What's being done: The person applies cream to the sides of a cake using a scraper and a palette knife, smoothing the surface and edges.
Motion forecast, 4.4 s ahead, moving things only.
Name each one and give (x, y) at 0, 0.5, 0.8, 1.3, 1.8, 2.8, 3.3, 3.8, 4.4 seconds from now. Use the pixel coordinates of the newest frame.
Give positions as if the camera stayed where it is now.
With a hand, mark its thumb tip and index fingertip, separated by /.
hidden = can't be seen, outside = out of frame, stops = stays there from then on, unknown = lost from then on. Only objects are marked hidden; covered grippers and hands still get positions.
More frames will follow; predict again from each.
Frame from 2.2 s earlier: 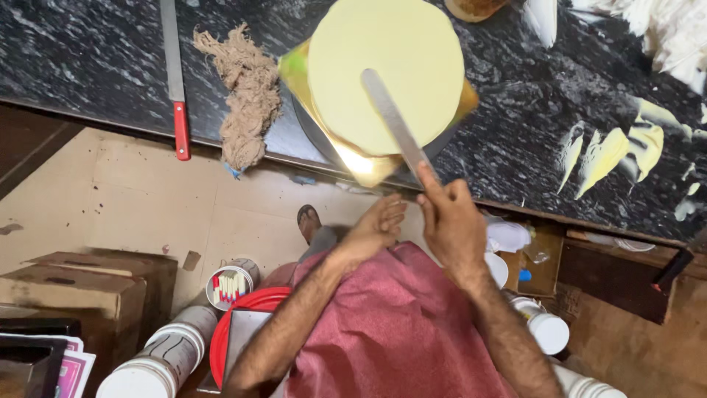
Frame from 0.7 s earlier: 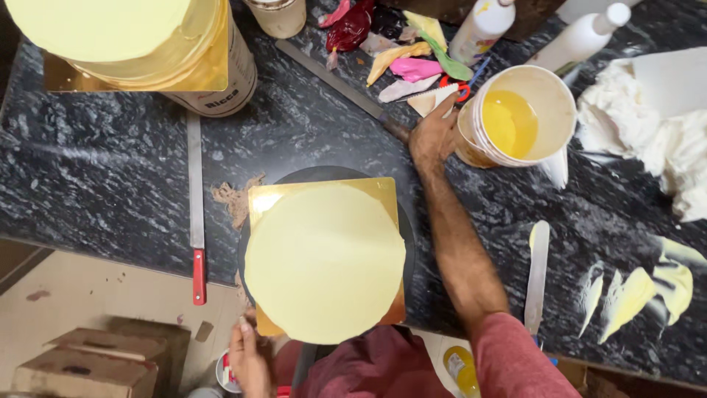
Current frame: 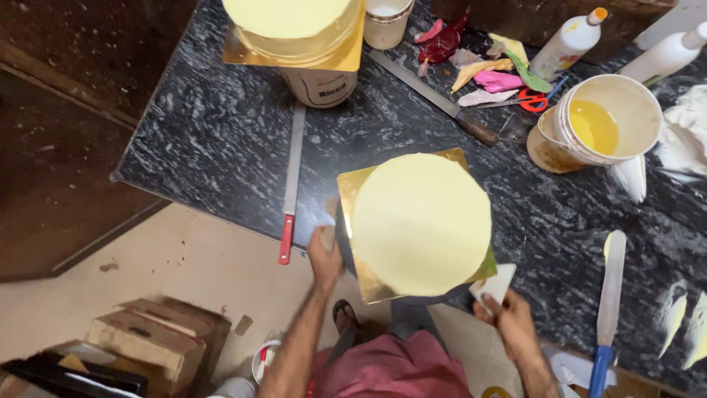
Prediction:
beige stringy rag: (329, 227) (324, 328) (310, 303) (320, 319) (319, 244) (312, 226) (302, 225) stops
white triangular serrated scraper: (494, 284) (347, 338) (350, 352) (356, 338) (511, 317) (489, 287) stops
white plastic bucket of yellow glaze: (597, 124) (597, 124) (597, 124) (597, 124) (597, 124) (610, 152) (601, 193) (600, 169) (579, 150)
left hand: (335, 235)/(331, 225) (338, 318)/(334, 318) (268, 287)/(290, 290) (334, 314)/(325, 299) (298, 227)/(316, 217) (330, 221)/(308, 219) (317, 219)/(301, 218) (308, 229)/(300, 220) (307, 225)/(295, 218)
right hand: (485, 295)/(481, 292) (343, 361)/(346, 360) (350, 372)/(361, 383) (352, 363)/(360, 380) (495, 327)/(487, 346) (639, 177)/(637, 178) (642, 217)/(635, 211) (630, 202)/(624, 179) (567, 202)/(584, 183)

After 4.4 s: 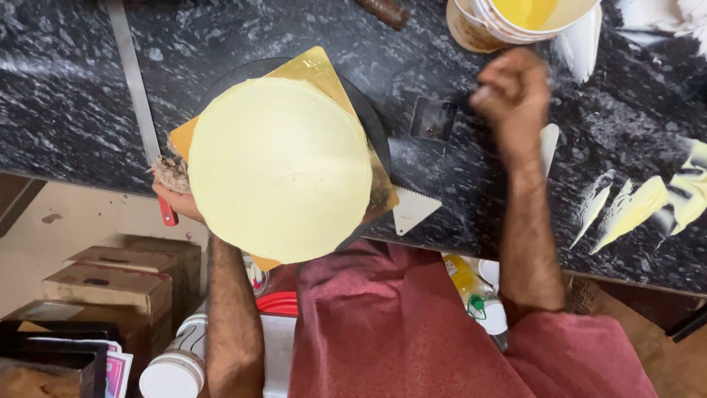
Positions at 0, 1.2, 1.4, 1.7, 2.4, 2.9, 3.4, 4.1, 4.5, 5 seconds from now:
yellow frosted cake on gold board: (281, 170) (281, 170) (281, 170) (281, 170) (281, 170) (281, 170) (281, 170) (281, 170) (281, 170) (271, 183)
dark round turntable: (294, 155) (294, 155) (294, 155) (294, 155) (294, 155) (294, 155) (294, 155) (294, 155) (294, 155) (280, 173)
beige stringy rag: (170, 175) (275, 259) (266, 256) (294, 300) (289, 281) (291, 274) (304, 267) (170, 192) stops
small metal scraper with black grip: (433, 118) (286, 306) (269, 327) (309, 319) (305, 315) (307, 316) (317, 293) (289, 328) (261, 327) (386, 317)
left hand: (184, 169)/(169, 162) (239, 246)/(262, 226) (235, 251)/(265, 234) (298, 292)/(293, 279) (293, 272)/(291, 263) (289, 266)/(287, 256) (280, 257)/(301, 248) (104, 188)/(138, 163) (248, 278)/(235, 259) (261, 250)/(230, 216)
right hand: (474, 96)/(498, 65) (282, 302)/(272, 296) (296, 306)/(289, 301) (312, 298)/(316, 306) (309, 290)/(313, 291) (321, 289)/(309, 293) (337, 278)/(332, 264) (311, 306)/(299, 303) (273, 316)/(270, 320) (398, 291)/(408, 259)

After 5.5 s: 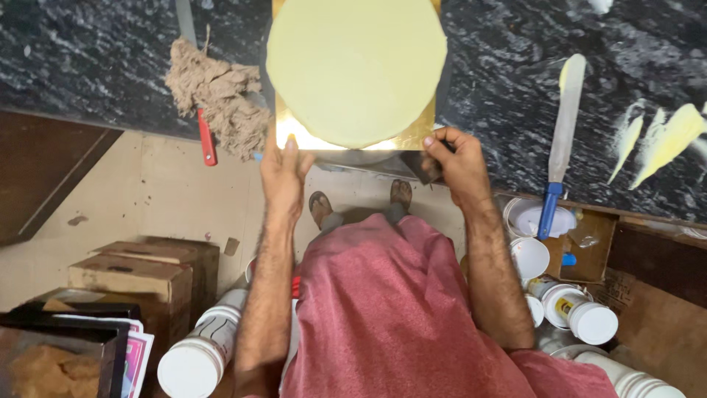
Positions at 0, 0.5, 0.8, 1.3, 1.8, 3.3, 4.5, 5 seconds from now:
yellow frosted cake on gold board: (356, 61) (355, 60) (353, 57) (363, 60) (364, 64) (370, 62) stops
small metal scraper with black grip: (423, 165) (420, 165) (473, 138) (469, 110) (448, 114) (447, 109) (445, 115) (438, 117)
left hand: (294, 139)/(283, 113) (290, 139)/(289, 118) (329, 162)/(323, 141) (316, 184)/(309, 144) (337, 197)/(332, 152) (328, 194)/(310, 156) (322, 195)/(300, 155) (316, 184)/(290, 147)
right hand: (426, 139)/(424, 144) (427, 137)/(421, 149) (476, 133)/(487, 108) (486, 136)/(481, 124) (453, 139)/(449, 123) (454, 139)/(451, 120) (452, 144)/(452, 125) (446, 147)/(446, 127)

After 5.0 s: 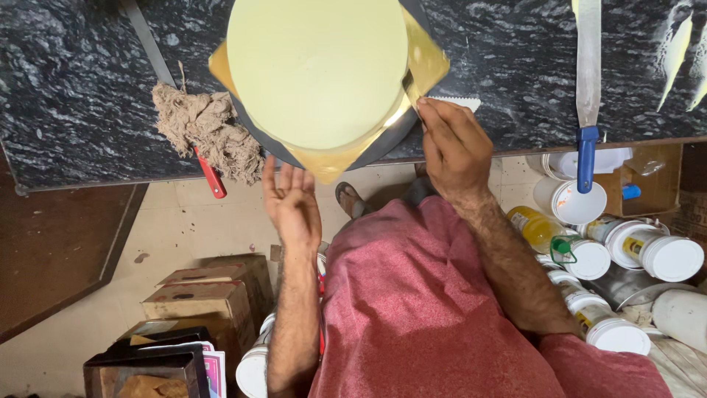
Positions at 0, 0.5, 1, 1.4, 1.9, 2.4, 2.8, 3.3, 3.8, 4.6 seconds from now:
yellow frosted cake on gold board: (317, 60) (315, 63) (311, 63) (309, 60) (314, 50) (310, 58) (311, 55) (314, 66) (297, 58) (291, 54)
dark round turntable: (329, 72) (329, 72) (322, 74) (322, 72) (326, 60) (319, 66) (322, 63) (330, 76) (311, 69) (320, 72)
white triangular serrated scraper: (462, 105) (462, 105) (462, 105) (462, 105) (462, 105) (462, 105) (462, 105) (446, 137) (564, 57) (532, 65)
small metal scraper with black grip: (412, 91) (409, 99) (405, 104) (402, 109) (527, 39) (489, 93) hidden hidden hidden hidden
left hand: (311, 188)/(278, 155) (326, 202)/(302, 165) (338, 206)/(319, 161) (364, 219)/(350, 164) (298, 179)/(285, 147) (262, 150)/(272, 135) (276, 157)/(279, 137) (241, 122)/(248, 112) (273, 162)/(270, 156) (360, 217)/(355, 168)
right hand: (430, 121)/(422, 101) (432, 127)/(422, 106) (430, 131)/(421, 109) (425, 132)/(417, 111) (549, 76)/(548, 57) (512, 98)/(512, 100) (448, 144)/(440, 161) (441, 156)/(427, 164) (501, 130)/(493, 134) (434, 127)/(439, 103)

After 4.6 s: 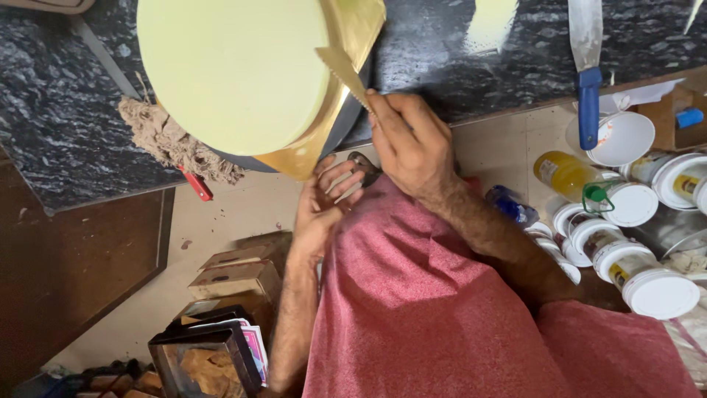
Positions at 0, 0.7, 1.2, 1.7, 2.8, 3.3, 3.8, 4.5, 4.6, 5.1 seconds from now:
yellow frosted cake on gold board: (235, 57) (244, 58) (245, 56) (246, 54) (292, 49) (296, 57) (294, 89) (297, 83) (297, 85) (290, 85)
dark round turntable: (271, 69) (275, 72) (275, 71) (274, 69) (297, 60) (303, 61) (301, 76) (300, 73) (300, 71) (293, 68)
white triangular serrated scraper: (345, 75) (352, 75) (353, 76) (350, 80) (421, 122) outside stops
left hand: (338, 210)/(328, 160) (309, 202)/(292, 155) (324, 204)/(303, 152) (314, 201)/(293, 154) (235, 134)/(252, 119) (248, 147)/(263, 133) (246, 170)/(265, 159) (234, 164)/(255, 153) stops
right hand: (377, 114)/(372, 90) (379, 119)/(376, 94) (377, 119)/(376, 95) (375, 123)/(373, 99) (434, 163)/(423, 131) outside (414, 63)/(415, 32) outside outside outside

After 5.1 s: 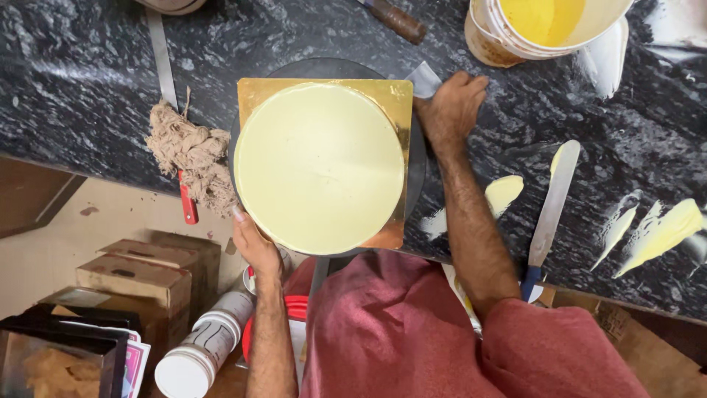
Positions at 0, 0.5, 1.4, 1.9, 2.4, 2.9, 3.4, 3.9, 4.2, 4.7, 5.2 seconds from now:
yellow frosted cake on gold board: (318, 168) (314, 163) (330, 154) (325, 166) (321, 160) (323, 155) (316, 165) (310, 161) (302, 162) (297, 162) (298, 158)
dark round turntable: (327, 157) (323, 155) (334, 165) (324, 173) (327, 171) (331, 168) (330, 179) (324, 178) (326, 181) (323, 180) (322, 175)
small metal scraper with black grip: (425, 80) (497, 114) (430, 223) (419, 217) (415, 219) (416, 245) (473, 268) (422, 250) (425, 239) stops
left hand: (239, 215)/(258, 205) (231, 213)/(254, 205) (226, 147)/(253, 143) (332, 274)/(336, 258) (315, 294)/(314, 240) (306, 290)/(313, 247) (259, 262)/(252, 225) (259, 261)/(255, 216) (264, 265)/(262, 227) stops
right hand: (408, 96)/(454, 81) (505, 117)/(518, 104) (436, 217)/(442, 213) (423, 211)/(434, 215) (419, 214)/(428, 217) (419, 243)/(424, 236) (468, 286)/(468, 276) (427, 270)/(435, 265) (428, 258)/(435, 254) (428, 255)/(434, 254) (424, 259)/(424, 259)

